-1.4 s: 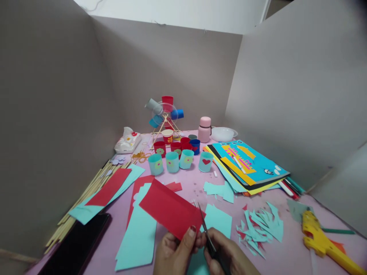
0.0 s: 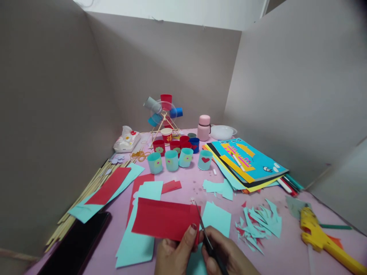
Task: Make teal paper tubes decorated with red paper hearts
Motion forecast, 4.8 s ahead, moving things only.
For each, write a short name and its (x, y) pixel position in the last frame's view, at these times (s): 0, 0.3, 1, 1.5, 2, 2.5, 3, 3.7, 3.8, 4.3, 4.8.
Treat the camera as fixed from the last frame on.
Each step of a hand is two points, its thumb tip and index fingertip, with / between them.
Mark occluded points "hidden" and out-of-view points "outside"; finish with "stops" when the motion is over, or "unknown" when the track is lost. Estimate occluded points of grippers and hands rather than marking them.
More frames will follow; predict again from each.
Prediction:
red paper rectangle: (167, 221) (167, 221) (164, 220) (166, 220) (166, 220) (172, 218) (194, 223) (194, 218) (194, 219) (195, 209) (195, 209)
black-handled scissors: (205, 235) (205, 237) (203, 243) (204, 244) (204, 244) (217, 226) (227, 219) (226, 220) (226, 219) (230, 216) (232, 215)
left hand: (196, 224)/(194, 236) (196, 224)/(194, 239) (194, 221)/(190, 242) (194, 221)/(191, 238) (194, 222)/(193, 237) (198, 225)/(198, 238) (203, 226)/(204, 231) (204, 227)/(208, 233) (200, 224)/(205, 227) (209, 231)/(208, 229) (209, 231)/(209, 224)
right hand: (203, 270)/(202, 257) (202, 273)/(203, 259) (202, 270)/(192, 259) (203, 271)/(197, 261) (201, 272)/(196, 260) (206, 242)/(204, 232) (212, 230)/(214, 221) (209, 233)/(213, 220) (209, 234)/(213, 220) (213, 227)/(216, 215) (217, 223)/(219, 214)

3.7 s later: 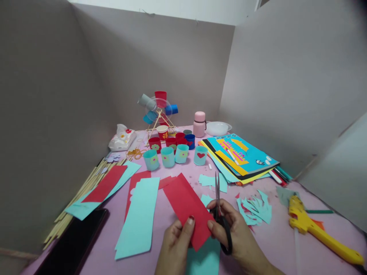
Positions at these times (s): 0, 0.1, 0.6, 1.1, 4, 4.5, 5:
red paper rectangle: (189, 210) (188, 211) (189, 201) (190, 202) (184, 217) (183, 220) (174, 217)
black-handled scissors: (218, 209) (218, 209) (222, 206) (224, 205) (216, 243) stops
left hand: (197, 217)/(202, 223) (194, 215)/(199, 218) (202, 221)/(203, 219) (202, 220)/(203, 215) (188, 212)/(185, 216) unknown
right hand: (203, 222)/(206, 211) (202, 223)/(207, 211) (206, 217)/(209, 206) (210, 213)/(213, 205) (207, 214)/(208, 219) (212, 214)/(207, 217) (205, 232)/(199, 234)

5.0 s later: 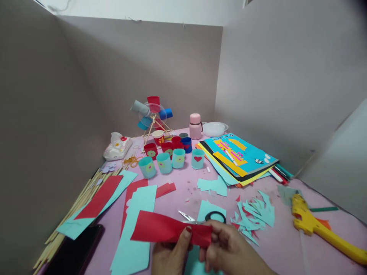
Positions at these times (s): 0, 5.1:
red paper rectangle: (171, 231) outside
right hand: (204, 247)/(199, 247) outside

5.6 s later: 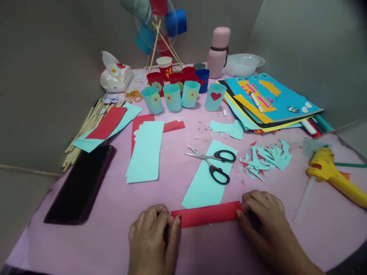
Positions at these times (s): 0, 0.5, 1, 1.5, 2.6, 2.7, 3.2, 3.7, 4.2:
red paper rectangle: (206, 215) (206, 214) (207, 211) (207, 210) (209, 210) (214, 210) (214, 210) (209, 210) (205, 210)
left hand: (175, 220)/(176, 226) (176, 219)/(175, 226) (178, 216)/(173, 224) (177, 214)/(173, 223) (182, 214)/(211, 207) (182, 216)/(215, 209) (190, 217)/(220, 214) (197, 232)/(215, 218) (195, 262)/(204, 227)
right hand: (240, 210)/(245, 220) (240, 211)/(245, 220) (243, 209)/(248, 218) (243, 208)/(249, 217) (240, 207)/(246, 215) (240, 207)/(246, 216) (241, 216)/(232, 205) (232, 243)/(223, 214) (237, 239)/(223, 215)

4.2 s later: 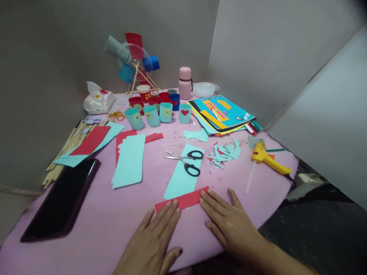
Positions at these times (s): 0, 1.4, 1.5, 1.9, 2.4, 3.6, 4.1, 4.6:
red paper rectangle: (183, 201) (188, 201) (190, 204) (165, 171) (134, 152) (172, 148) (172, 148) (175, 165)
left hand: (177, 247)/(182, 213) (170, 206)/(173, 206) unknown
right hand: (209, 218)/(198, 202) (206, 197)/(200, 194) (208, 198)/(203, 198) (192, 164)/(197, 168) (190, 145)/(191, 149) (185, 150)/(178, 169) (191, 149)/(186, 151) (179, 154)/(179, 165)

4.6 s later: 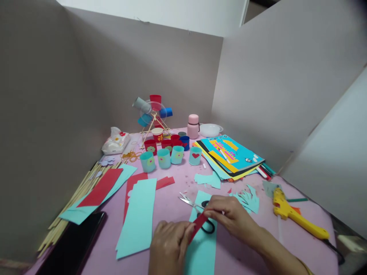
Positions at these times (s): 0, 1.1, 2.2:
red paper rectangle: (197, 225) (175, 218) (155, 221)
left hand: (193, 228)/(197, 233) (190, 210)/(193, 225) (180, 210)/(177, 212)
right hand: (202, 212)/(202, 225) (207, 192)/(205, 205) (212, 202)/(205, 212)

